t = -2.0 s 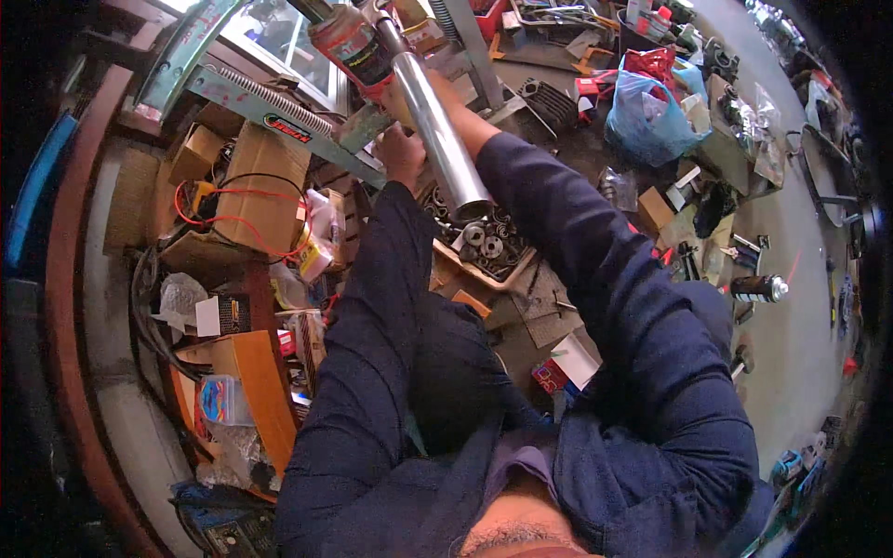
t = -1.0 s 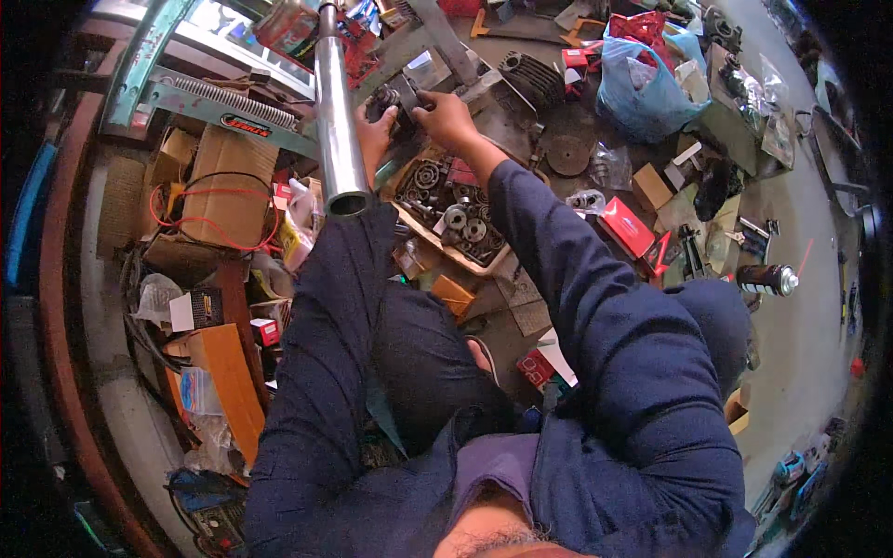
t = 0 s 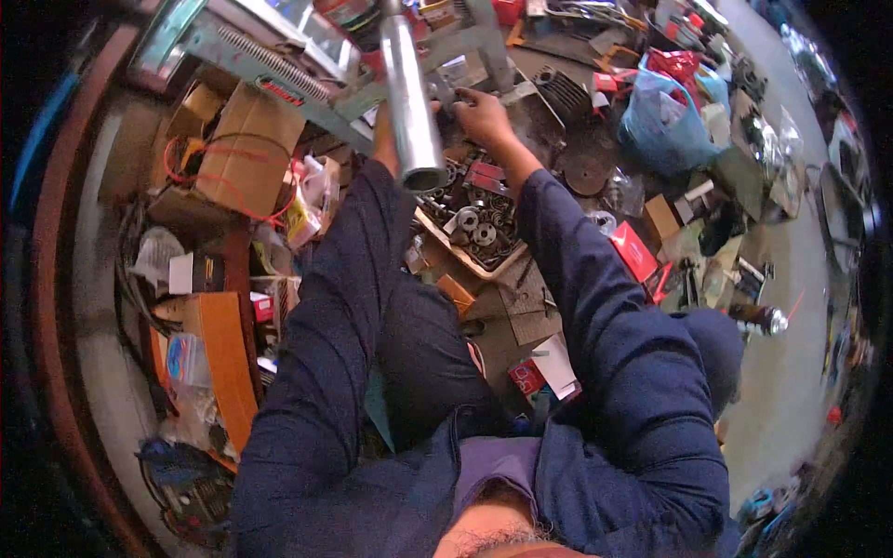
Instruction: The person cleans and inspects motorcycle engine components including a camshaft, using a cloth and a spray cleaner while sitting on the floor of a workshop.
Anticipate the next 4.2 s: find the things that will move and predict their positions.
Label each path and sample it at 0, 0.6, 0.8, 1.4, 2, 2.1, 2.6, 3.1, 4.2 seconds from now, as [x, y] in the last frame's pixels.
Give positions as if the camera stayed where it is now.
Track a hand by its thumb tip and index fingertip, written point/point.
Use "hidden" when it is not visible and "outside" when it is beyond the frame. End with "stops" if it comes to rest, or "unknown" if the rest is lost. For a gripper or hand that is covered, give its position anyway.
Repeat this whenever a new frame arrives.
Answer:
steel pipe press handle: [407, 95] [407, 95] [407, 95] [405, 3] [453, 94] [421, 12] outside outside [426, 92]
steel support block: [444, 92] [411, 106] stops
left hand: [435, 103]/[406, 91] [451, 119]/[398, 91] [457, 120]/[401, 89] [515, 231]/[505, 193] [595, 340]/[594, 331] [591, 346]/[589, 337] [577, 357]/[582, 345] [575, 356]/[582, 347] [585, 355]/[594, 347]
right hand: [453, 105]/[456, 93] [474, 81]/[484, 66] [489, 46]/[502, 19] [473, 60]/[455, 20] [514, 185]/[489, 158] [479, 50]/[474, 25] outside outside [468, 169]/[443, 141]

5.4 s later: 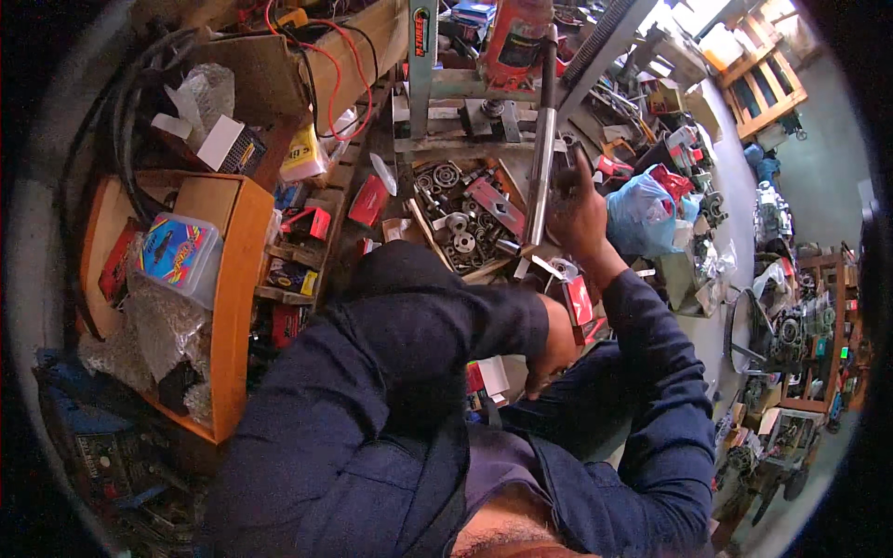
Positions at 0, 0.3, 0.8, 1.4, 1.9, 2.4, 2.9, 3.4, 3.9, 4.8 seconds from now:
shiny camshaft: [491, 110] [490, 112] [489, 113] [489, 114] [562, 188] [596, 212] [607, 222] [626, 226] [638, 253] [610, 267]
left hand: [524, 391]/[538, 370] [460, 107]/[484, 138] [491, 119]/[466, 103] [490, 121]/[488, 102] [567, 188]/[571, 186] [597, 224]/[601, 208] [604, 239]/[609, 224] [629, 241]/[630, 227] [639, 264]/[640, 244] [368, 158]/[374, 157]
right hand: [541, 193]/[552, 161] [519, 105]/[510, 113] [508, 77]/[510, 90] [526, 132]/[535, 126] [569, 208]/[581, 175] [628, 227]/[603, 224] [623, 231]/[610, 228] [635, 250]/[635, 228] [639, 276]/[647, 255] [608, 293]/[602, 288]

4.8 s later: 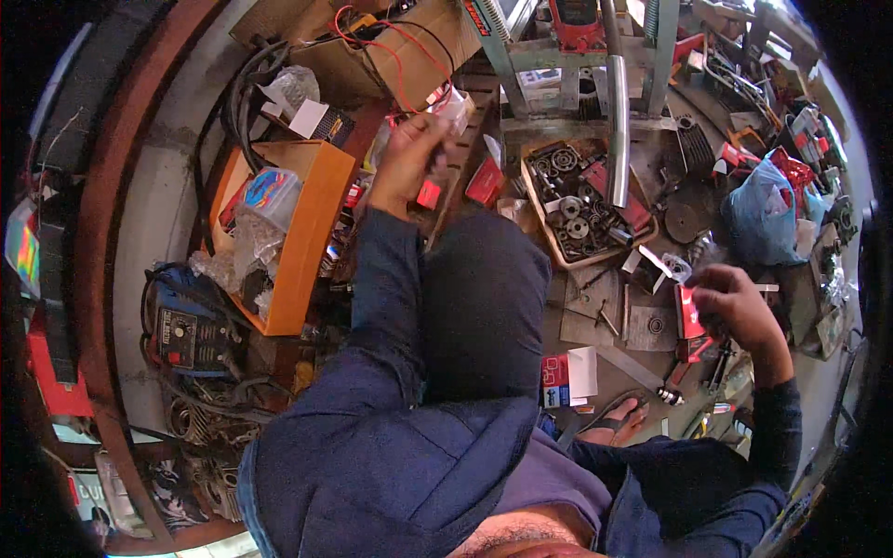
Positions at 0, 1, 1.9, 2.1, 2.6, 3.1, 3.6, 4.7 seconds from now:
shiny camshaft: [705, 259] hidden hidden hidden hidden hidden [709, 384] [707, 368]
small clear zip bag: hidden hidden [691, 280] [690, 304] [690, 355] [699, 352] [695, 359] [704, 358]
left hand: [448, 133]/[455, 132] [408, 126]/[408, 130] [696, 291]/[693, 287] [698, 310]/[694, 294] [692, 351]/[685, 348] [696, 354]/[705, 341] [696, 350]/[699, 340] [706, 357]/[710, 354]
right hand: [700, 292]/[697, 286] [680, 367]/[678, 355] [693, 309]/[684, 297] [702, 332]/[695, 325] [685, 360]/[690, 359] [699, 368]/[698, 372] [716, 383]/[713, 371] [701, 381]/[716, 368]

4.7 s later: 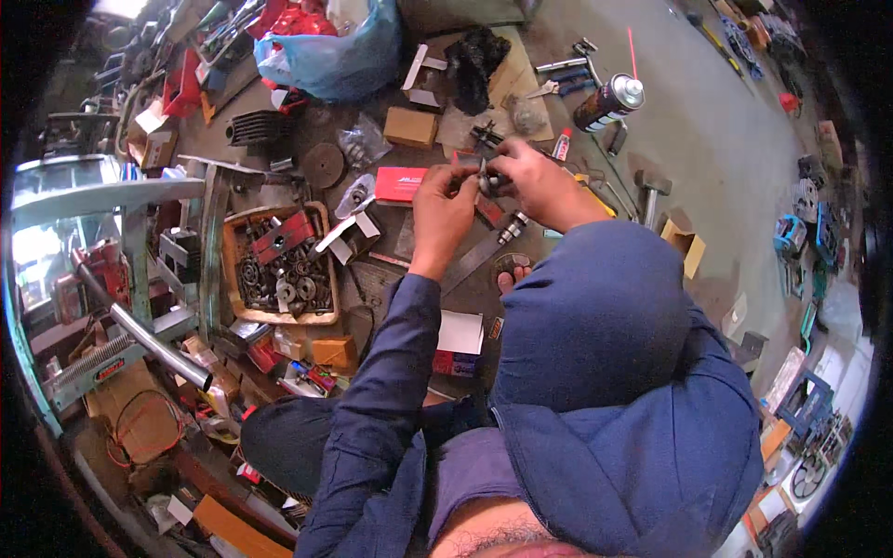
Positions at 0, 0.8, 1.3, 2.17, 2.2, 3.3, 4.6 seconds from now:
shiny camshaft: [490, 180] [474, 171] [479, 178] [482, 176] [485, 174] [447, 176] [356, 182]
spray can with red straw: [610, 102] [610, 102] [610, 102] [610, 102] [610, 102] [610, 102] [440, 204]
small clear zip bag: [476, 181] [463, 175] [472, 177] [482, 178] [484, 175] [462, 192] [358, 181]
left hand: [474, 179]/[475, 169] [467, 180]/[458, 165] [459, 168]/[460, 169] [471, 168]/[467, 169] [472, 167]/[468, 168] [422, 157]/[459, 153] [307, 165]/[348, 154]
right hand: [504, 191]/[494, 166] [481, 179]/[488, 162] [492, 193]/[481, 163] [499, 175]/[502, 170] [504, 167]/[508, 161] [508, 196]/[484, 167] [453, 231]/[411, 185]

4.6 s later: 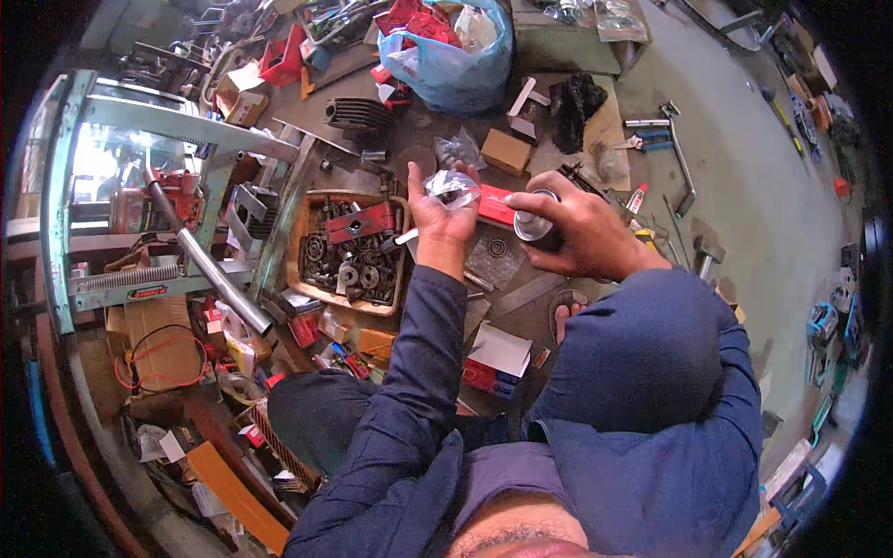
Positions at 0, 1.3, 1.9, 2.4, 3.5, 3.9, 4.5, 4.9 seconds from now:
shiny camshaft: [449, 188] [458, 193] [453, 201] [478, 199] [546, 203] [542, 200] [528, 189] [528, 192]
spray can with red straw: [537, 223] [522, 220] [712, 169] [735, 183] stops
small clear zip bag: [451, 188] [459, 193] [451, 201] [480, 202] [565, 192] [564, 189] [554, 185] [552, 192]
left hand: [407, 161]/[446, 161] [419, 169]/[462, 161] [441, 182]/[452, 178] [457, 174]/[467, 174] [565, 202]/[557, 190] [557, 200]/[549, 177] [550, 195]/[537, 175] [544, 191]/[537, 180]
right hand: [538, 252]/[514, 201] [524, 248]/[502, 203] [713, 155]/[756, 150] [739, 166]/[778, 185] [591, 211]/[594, 196] [593, 207]/[591, 204] [579, 214]/[576, 214] [573, 219]/[571, 222]

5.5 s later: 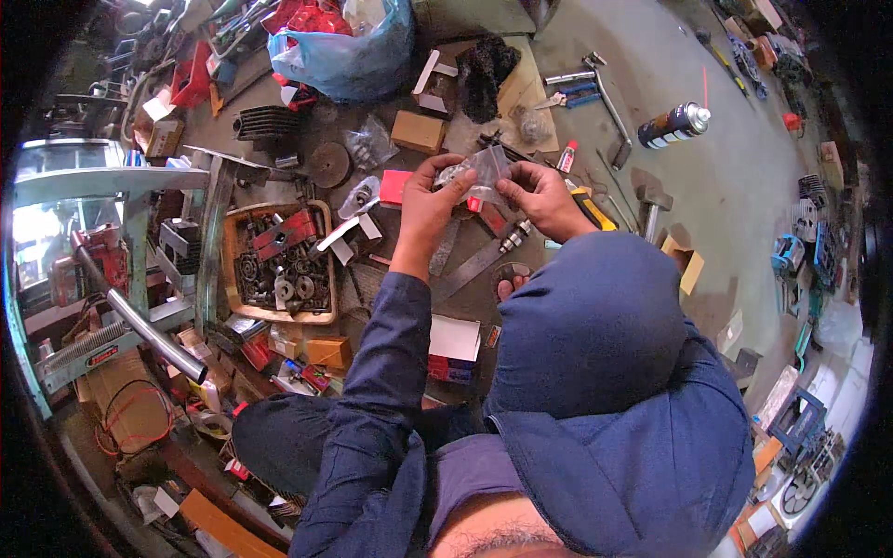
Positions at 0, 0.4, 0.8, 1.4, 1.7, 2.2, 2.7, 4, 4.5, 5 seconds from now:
shiny camshaft: [452, 176] [473, 184] [514, 194] [541, 50] [541, 52] [542, 55] stops
small clear zip bag: [479, 173] [494, 186] [516, 187] [541, 50] [543, 59] stops
larger clear plastic parts bag: [368, 144] [368, 144] [368, 144] [368, 144] [368, 144] [354, 143] [435, 145] [374, 144] stops
camshaft with round flange: hidden hidden hidden hidden hidden hidden [430, 150] [473, 177] [452, 183] [402, 155]
metal rocker arms: hidden hidden hidden hidden hidden hidden hidden [495, 162] [477, 180] [477, 190]
left hand: [471, 173]/[463, 162] [491, 187]/[482, 173] [494, 184]/[493, 173] [435, 324]/[424, 288] [403, 370]/[395, 340] [383, 280]/[380, 264] [408, 148]/[436, 133] [447, 186]/[476, 152] [437, 191]/[451, 161] [390, 155]/[408, 136]
right hand: [499, 184]/[497, 182] [505, 175]/[505, 177] [525, 153]/[525, 157] [545, 46]/[551, 41] [425, 121]/[425, 107] [359, 139]/[366, 127] [498, 111]/[460, 109] [490, 143]/[466, 138] [474, 155]/[440, 158] [478, 167]/[459, 171]

